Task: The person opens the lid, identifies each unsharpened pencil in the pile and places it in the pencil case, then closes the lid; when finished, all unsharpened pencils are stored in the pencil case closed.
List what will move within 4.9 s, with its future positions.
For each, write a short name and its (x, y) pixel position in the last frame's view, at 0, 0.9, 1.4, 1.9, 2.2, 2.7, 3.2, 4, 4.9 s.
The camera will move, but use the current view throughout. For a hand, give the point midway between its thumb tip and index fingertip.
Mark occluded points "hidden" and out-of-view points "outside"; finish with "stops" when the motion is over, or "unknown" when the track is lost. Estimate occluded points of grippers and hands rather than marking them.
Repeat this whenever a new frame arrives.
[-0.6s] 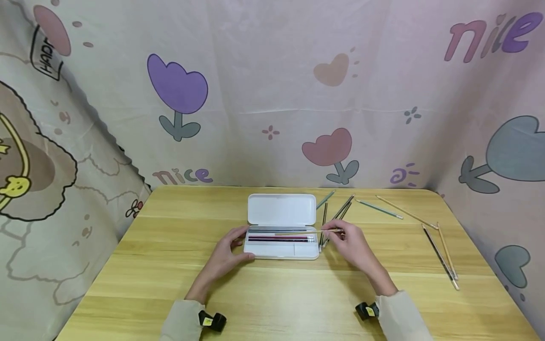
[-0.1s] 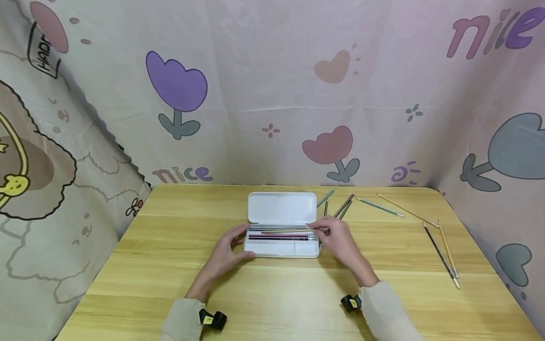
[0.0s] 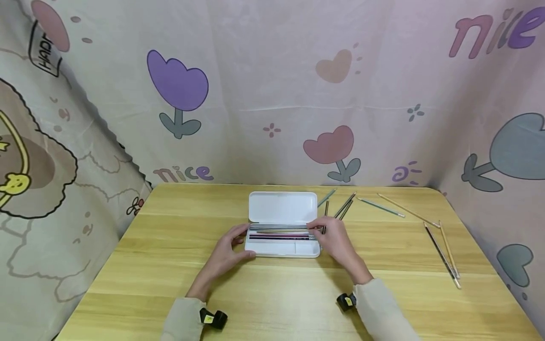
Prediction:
dark striped pencil: (342, 216) (342, 216) (339, 221) (344, 225) (354, 227) (359, 224) (355, 214) (312, 220) (281, 232)
right hand: (304, 231) (300, 229) (329, 224) (333, 237) (349, 237) (361, 240) (359, 237) (326, 235) (290, 235)

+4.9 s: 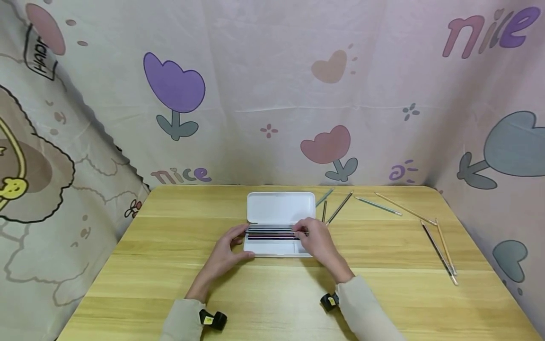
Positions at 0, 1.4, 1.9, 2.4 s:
white plastic pencil case with hinged lid: (281, 224) (281, 224) (281, 229) (281, 238)
right hand: (289, 235) (313, 196) (314, 207) (310, 231)

